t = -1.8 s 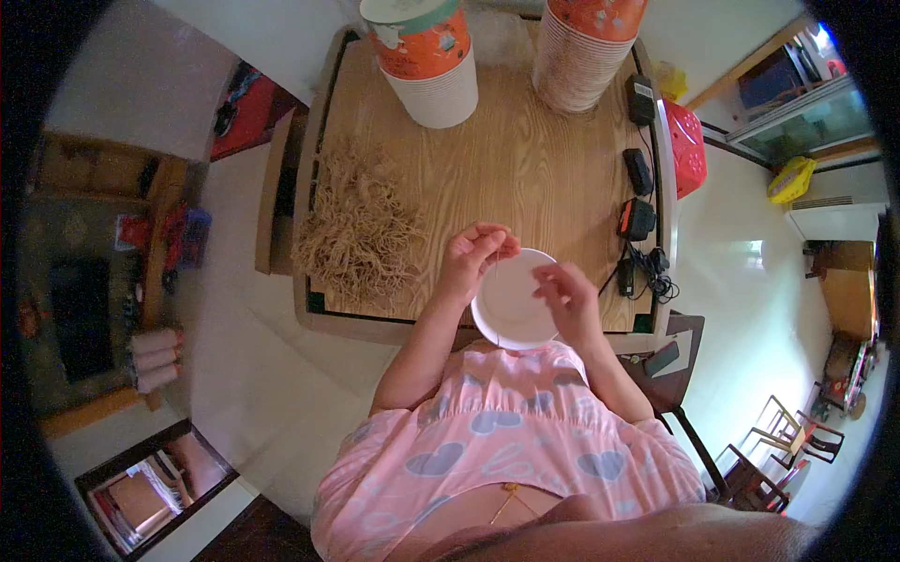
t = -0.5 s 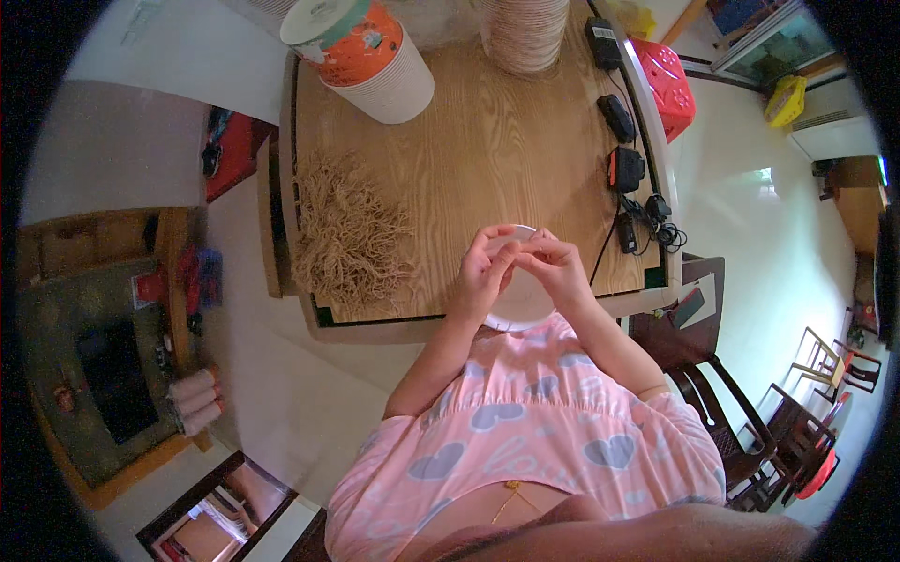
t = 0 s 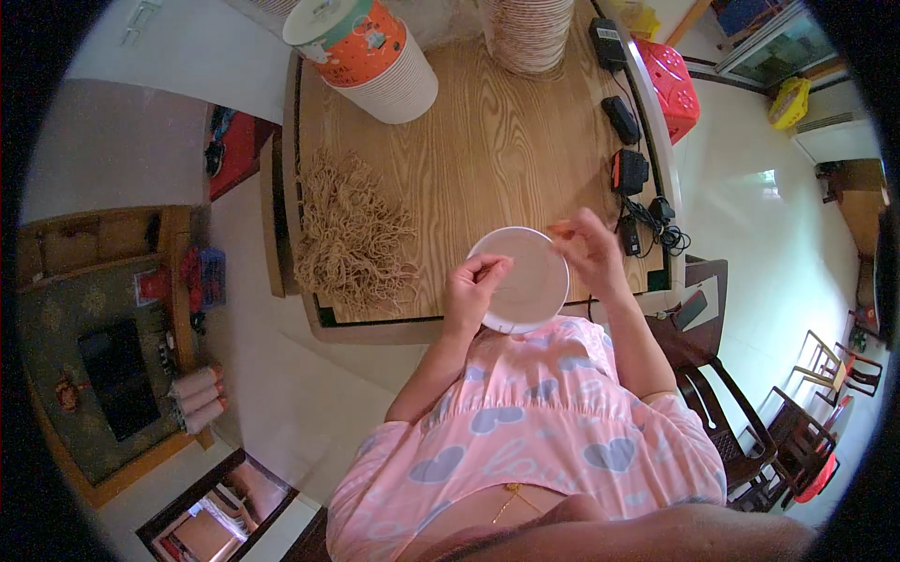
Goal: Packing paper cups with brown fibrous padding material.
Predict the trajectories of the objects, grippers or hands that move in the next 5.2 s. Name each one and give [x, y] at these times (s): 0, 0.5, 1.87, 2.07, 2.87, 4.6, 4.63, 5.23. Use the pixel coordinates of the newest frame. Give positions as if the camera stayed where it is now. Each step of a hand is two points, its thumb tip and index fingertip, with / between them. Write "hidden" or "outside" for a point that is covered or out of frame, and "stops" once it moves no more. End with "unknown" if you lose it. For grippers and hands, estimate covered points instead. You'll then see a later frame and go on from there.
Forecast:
piece of brown twine: [512, 267] [517, 263] [514, 252] [515, 251] [518, 239] [520, 257] [520, 257] [515, 244]
left hand: [504, 266]/[507, 262] [512, 265]/[513, 258] [517, 241]/[516, 241] [518, 239]/[518, 239] [518, 238]/[519, 235] [517, 256]/[518, 255] [517, 256]/[518, 254] [513, 240]/[514, 240]
right hand: [551, 245]/[554, 229] [533, 264]/[534, 258] [543, 245]/[536, 226] [543, 245]/[536, 226] [531, 226]/[525, 230] [535, 258]/[535, 253] [535, 258]/[535, 253] [548, 227]/[553, 229]

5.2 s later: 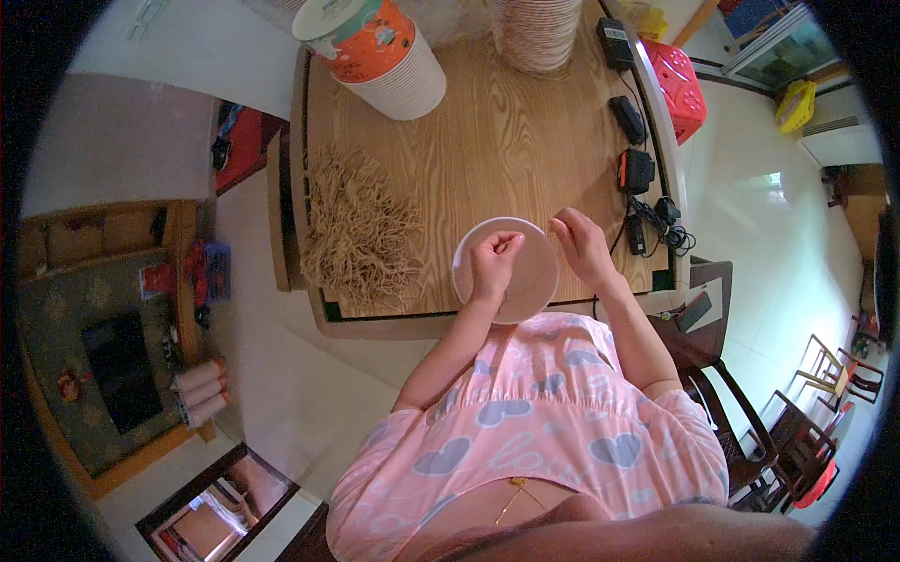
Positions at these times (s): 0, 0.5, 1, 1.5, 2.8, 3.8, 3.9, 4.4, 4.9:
large white paper cup: [508, 271] [509, 271] [507, 272] [516, 280] [531, 285] [532, 277] [533, 277] [534, 280] [527, 282]
piece of brown twine: [522, 242] [522, 236] [524, 232] [522, 226] [521, 231] [521, 216] [522, 216] [519, 225] [517, 232]
left hand: [520, 238]/[520, 238] [520, 232]/[522, 232] [524, 231]/[523, 230] [514, 230]/[515, 223] [521, 215]/[520, 217] [519, 216]/[520, 216] [519, 214]/[521, 215] [518, 205]/[520, 207] [511, 206]/[510, 207]
right hand: [554, 225]/[560, 228] [549, 223]/[547, 223] [536, 221]/[530, 223] [538, 207]/[537, 208] [524, 234]/[525, 226] [523, 214]/[530, 205] [524, 214]/[528, 205] [521, 221]/[525, 213] [521, 220]/[524, 214]

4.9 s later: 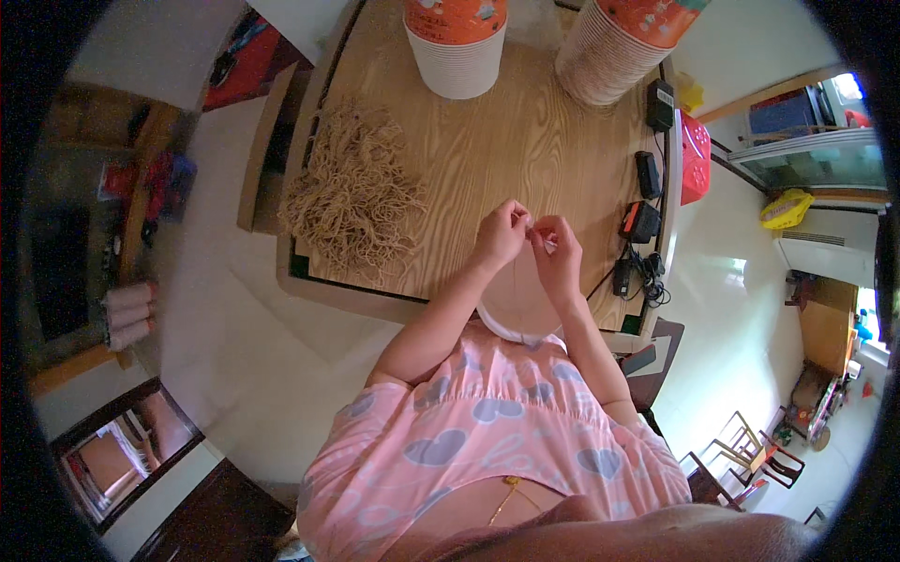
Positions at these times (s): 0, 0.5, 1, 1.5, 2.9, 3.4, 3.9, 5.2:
left hand: [525, 217]/[522, 217] [520, 218]/[518, 220] [523, 218]/[522, 220] [520, 212]/[518, 216] [536, 225]/[537, 228] [535, 230]/[535, 232] [535, 233]/[535, 234] [533, 241]/[527, 240]

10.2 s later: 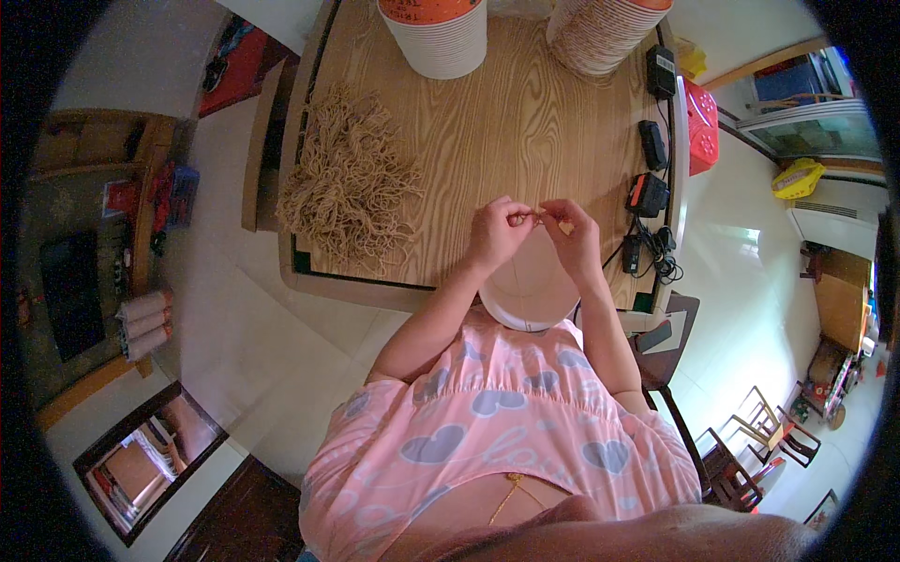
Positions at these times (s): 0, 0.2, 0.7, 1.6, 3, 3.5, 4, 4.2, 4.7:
piece of brown twine: [537, 221] [538, 219] [537, 221] [522, 231] [522, 232] [522, 227] stops
left hand: [532, 219]/[527, 214] [531, 220]/[527, 214] [530, 214]/[535, 212] [528, 216]/[533, 219] [524, 206]/[524, 205] [516, 210]/[518, 210] [509, 205]/[511, 202] [517, 211]/[518, 213] [514, 209]/[514, 210]
right hand: [547, 216]/[547, 210] [548, 218]/[551, 206] [548, 217]/[554, 210] [546, 226]/[545, 221] [535, 221]/[539, 211] [532, 219]/[533, 214] stops

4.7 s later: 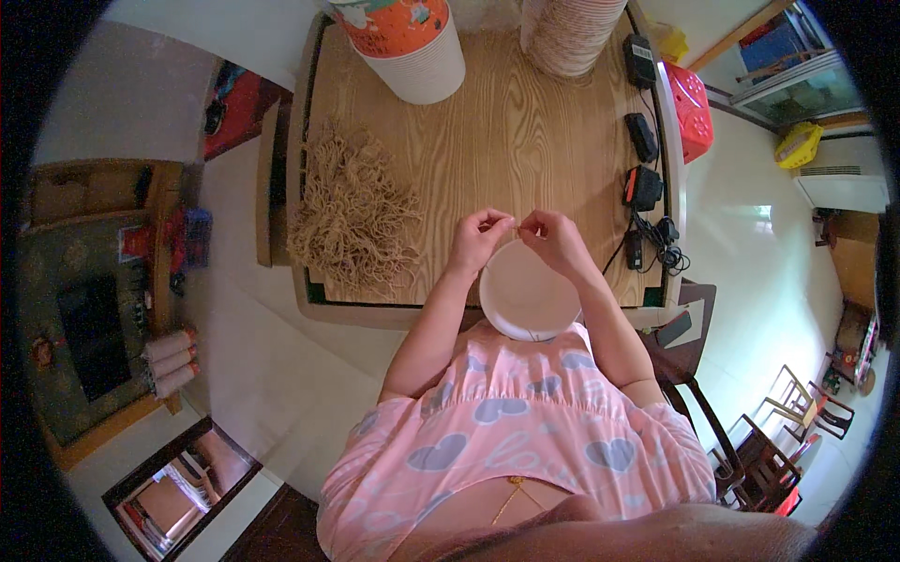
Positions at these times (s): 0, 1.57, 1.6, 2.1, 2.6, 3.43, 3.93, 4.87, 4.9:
piece of brown twine: [515, 233] [513, 228] [513, 227] [512, 229] [513, 225] [504, 223] [506, 217] [519, 236] [519, 236]
left hand: [509, 221]/[509, 222] [508, 226]/[510, 216] [508, 225]/[511, 214] [507, 220]/[506, 217] [506, 212]/[507, 204] [497, 204]/[497, 208] [488, 206]/[488, 208] [511, 226]/[513, 227] [510, 229]/[511, 228]

